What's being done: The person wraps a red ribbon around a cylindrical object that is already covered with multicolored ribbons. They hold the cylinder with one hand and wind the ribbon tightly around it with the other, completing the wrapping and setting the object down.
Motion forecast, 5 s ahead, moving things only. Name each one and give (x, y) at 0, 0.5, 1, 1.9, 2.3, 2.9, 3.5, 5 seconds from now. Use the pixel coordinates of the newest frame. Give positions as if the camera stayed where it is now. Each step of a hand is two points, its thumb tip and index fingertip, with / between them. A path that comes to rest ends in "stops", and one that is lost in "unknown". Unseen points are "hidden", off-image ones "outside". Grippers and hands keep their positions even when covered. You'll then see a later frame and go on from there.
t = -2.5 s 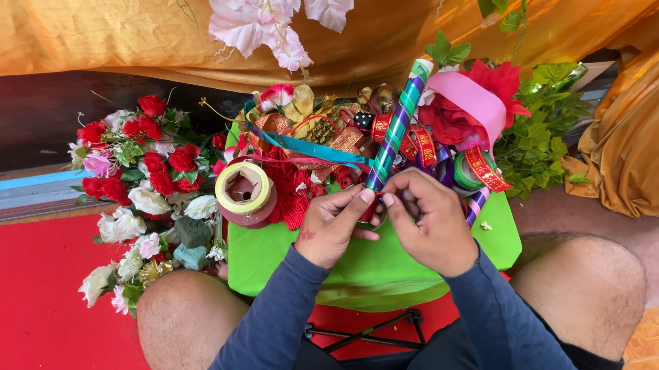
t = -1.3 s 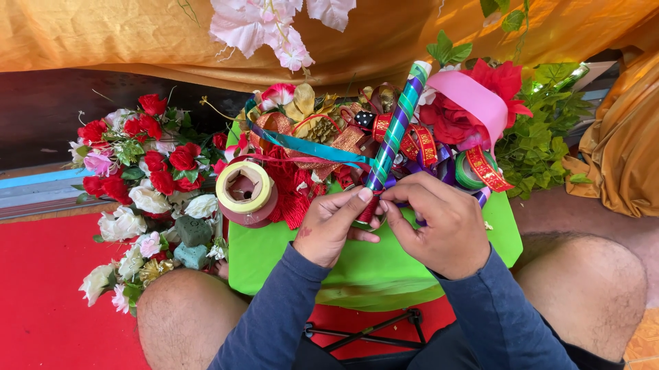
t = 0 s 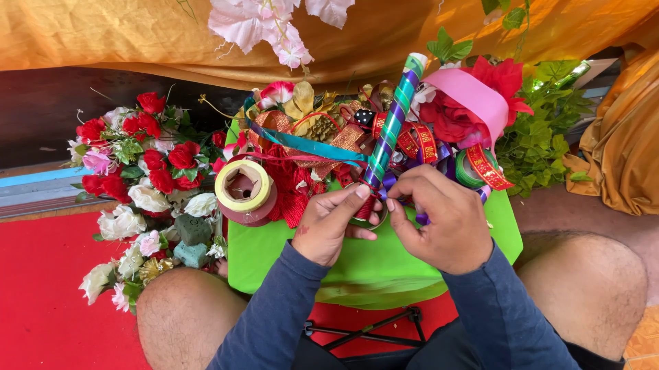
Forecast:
tube wrapped in green, purple and red ribbons: (391, 134) (392, 133) (394, 134) (387, 130) (374, 124) (350, 132) (366, 129) (358, 132)
left hand: (369, 189)/(378, 187) (370, 190)/(375, 182) (372, 193)/(376, 183) (371, 192)/(376, 181) (371, 192)/(375, 175) (344, 190)/(374, 176) (364, 202)/(380, 188) (365, 206)/(375, 193)
right hand: (391, 199)/(393, 200) (383, 195)/(384, 196) (389, 196)/(388, 197) (389, 195)/(384, 196) (387, 198)/(389, 200) (374, 209)/(379, 212) (390, 199)/(395, 205) (389, 199)/(392, 205)

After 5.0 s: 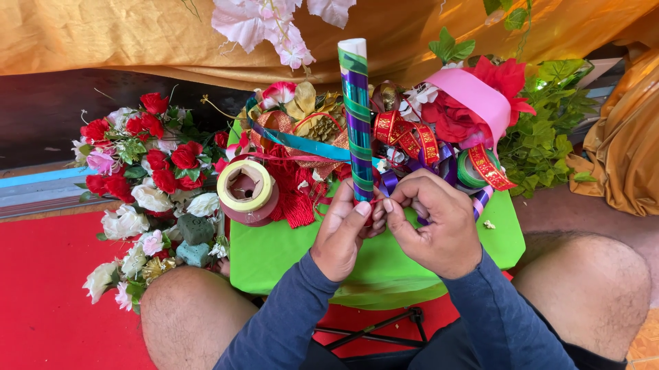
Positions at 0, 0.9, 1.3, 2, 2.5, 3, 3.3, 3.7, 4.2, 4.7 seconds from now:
tube wrapped in green, purple and red ribbons: (359, 132) (359, 133) (366, 132) (348, 135) (351, 135) (356, 134) (362, 129) (385, 145) (406, 156) (357, 205)
left hand: (366, 206)/(377, 192) (350, 195)/(362, 170) (365, 206)/(381, 190) (364, 206)/(374, 198) (359, 204)/(373, 194) (350, 198)/(364, 170) (350, 194)/(363, 172) (367, 201)/(387, 190) (387, 219)/(389, 187) (360, 202)/(355, 182)
right hand: (391, 198)/(394, 205) (387, 202)/(391, 207) (389, 200)/(394, 206) (375, 214)/(381, 221) (382, 207)/(388, 213) (385, 202)/(391, 208) (380, 207)/(386, 212) (414, 181)/(415, 160) (405, 195)/(401, 154) (372, 228)/(366, 163)

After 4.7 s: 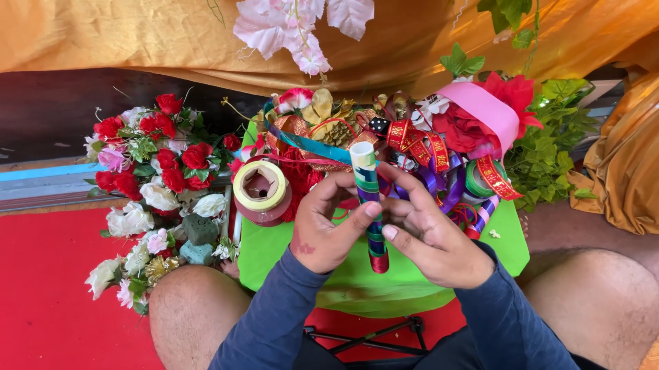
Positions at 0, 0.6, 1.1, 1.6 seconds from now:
tube wrapped in green, purple and red ribbons: (371, 208) (364, 208) (332, 200) (309, 202)
left hand: (374, 204)/(369, 185) (374, 207)/(368, 179) (327, 187)/(344, 173) (299, 186)/(321, 180)
right hand: (385, 229)/(380, 167) (372, 234)/(374, 171) (481, 188)/(477, 161) (514, 191)/(516, 175)

